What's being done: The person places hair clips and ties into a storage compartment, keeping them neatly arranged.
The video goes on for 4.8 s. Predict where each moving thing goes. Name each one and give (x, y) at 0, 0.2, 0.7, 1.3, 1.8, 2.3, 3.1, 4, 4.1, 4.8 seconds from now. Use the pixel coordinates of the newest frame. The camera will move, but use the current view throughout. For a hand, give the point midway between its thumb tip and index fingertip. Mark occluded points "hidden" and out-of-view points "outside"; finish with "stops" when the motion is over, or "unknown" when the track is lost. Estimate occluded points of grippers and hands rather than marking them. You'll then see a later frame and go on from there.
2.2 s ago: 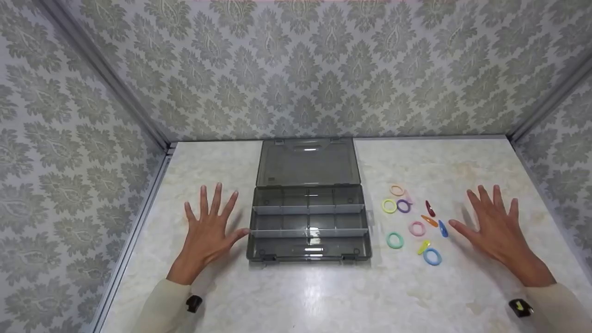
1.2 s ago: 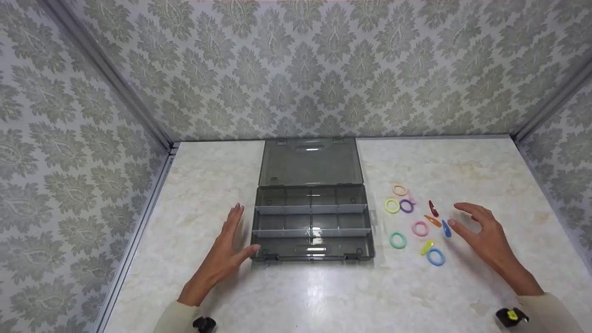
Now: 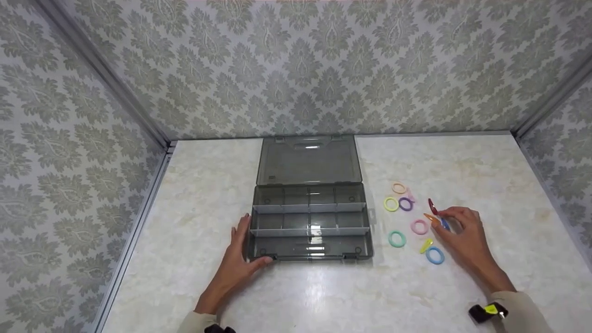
orange hair clip: (431, 218) (431, 218) (431, 218) (430, 218) (431, 216) (421, 207) (392, 198) (355, 191) (351, 191) (328, 194)
right hand: (428, 217) (427, 217) (427, 218) (426, 217) (428, 215) (419, 208) (390, 199) (353, 193) (349, 192) (326, 194)

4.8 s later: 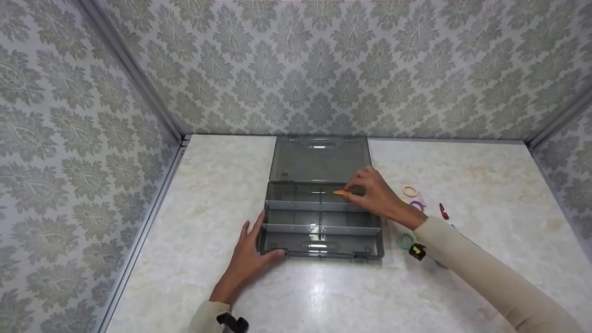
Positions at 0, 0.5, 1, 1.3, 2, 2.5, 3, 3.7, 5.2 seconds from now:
orange hair clip: (340, 192) (320, 198) (305, 200) (296, 202) (280, 210) (275, 213) (274, 219) stops
right hand: (338, 193) (318, 198) (303, 199) (296, 201) (277, 207) (270, 208) (270, 215) (279, 210) (358, 184)

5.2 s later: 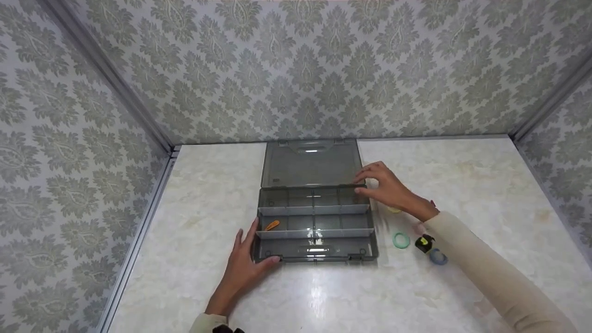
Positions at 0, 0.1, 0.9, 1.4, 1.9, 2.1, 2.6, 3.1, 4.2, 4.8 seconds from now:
peach hair tie: (401, 190) (401, 190) (401, 190) (402, 190) (401, 188) (399, 186) (388, 178) (365, 175) (310, 183) (292, 194)
right hand: (350, 186) (356, 184) (388, 183) (394, 188) (395, 188) (392, 186) (380, 179) (358, 177) (303, 183) (287, 194)

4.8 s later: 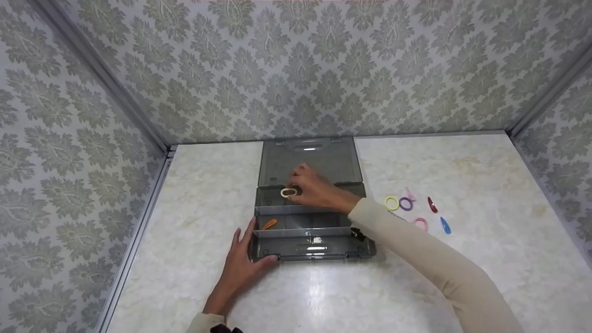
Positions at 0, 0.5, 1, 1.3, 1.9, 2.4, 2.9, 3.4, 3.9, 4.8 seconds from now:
peach hair tie: (289, 192) (279, 197) (274, 199) stops
right hand: (284, 192) (273, 196) (267, 199) (268, 198) (292, 192) (315, 187) (342, 183) (366, 191) (380, 198) (386, 202)

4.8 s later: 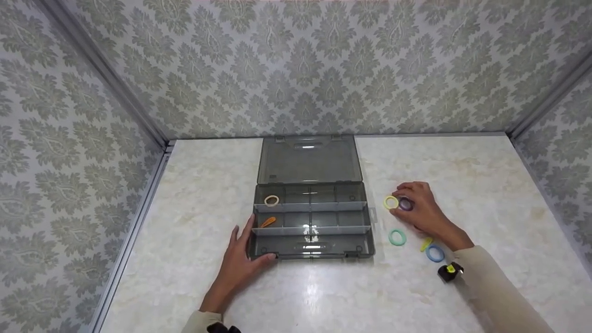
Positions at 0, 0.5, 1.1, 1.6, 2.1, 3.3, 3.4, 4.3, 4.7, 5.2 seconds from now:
yellow hair tie: (391, 203) (389, 199) (371, 184) (351, 183) (329, 185) (295, 193) (293, 195) (287, 201) stops
right hand: (386, 202) (384, 200) (367, 185) (346, 184) (325, 185) (290, 194) (289, 194) (283, 197) (293, 192) (314, 175)

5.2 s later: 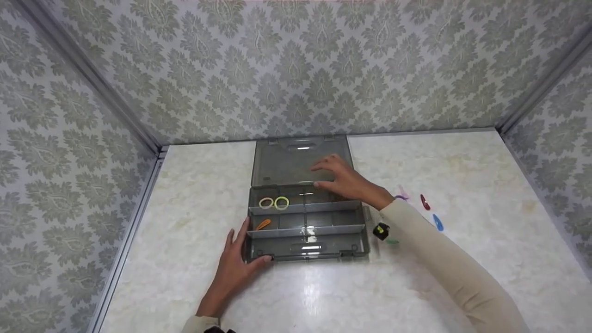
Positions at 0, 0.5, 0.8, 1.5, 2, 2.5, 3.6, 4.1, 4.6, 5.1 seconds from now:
purple hair tie: (400, 199) (400, 199) (400, 199) (400, 199) (400, 199) (400, 199) (400, 200) (393, 191) (371, 185) (347, 184)
right hand: (307, 176) (338, 172) (356, 171) (385, 182) (394, 190) (397, 195) (393, 200) (388, 192) (365, 185) (341, 184)

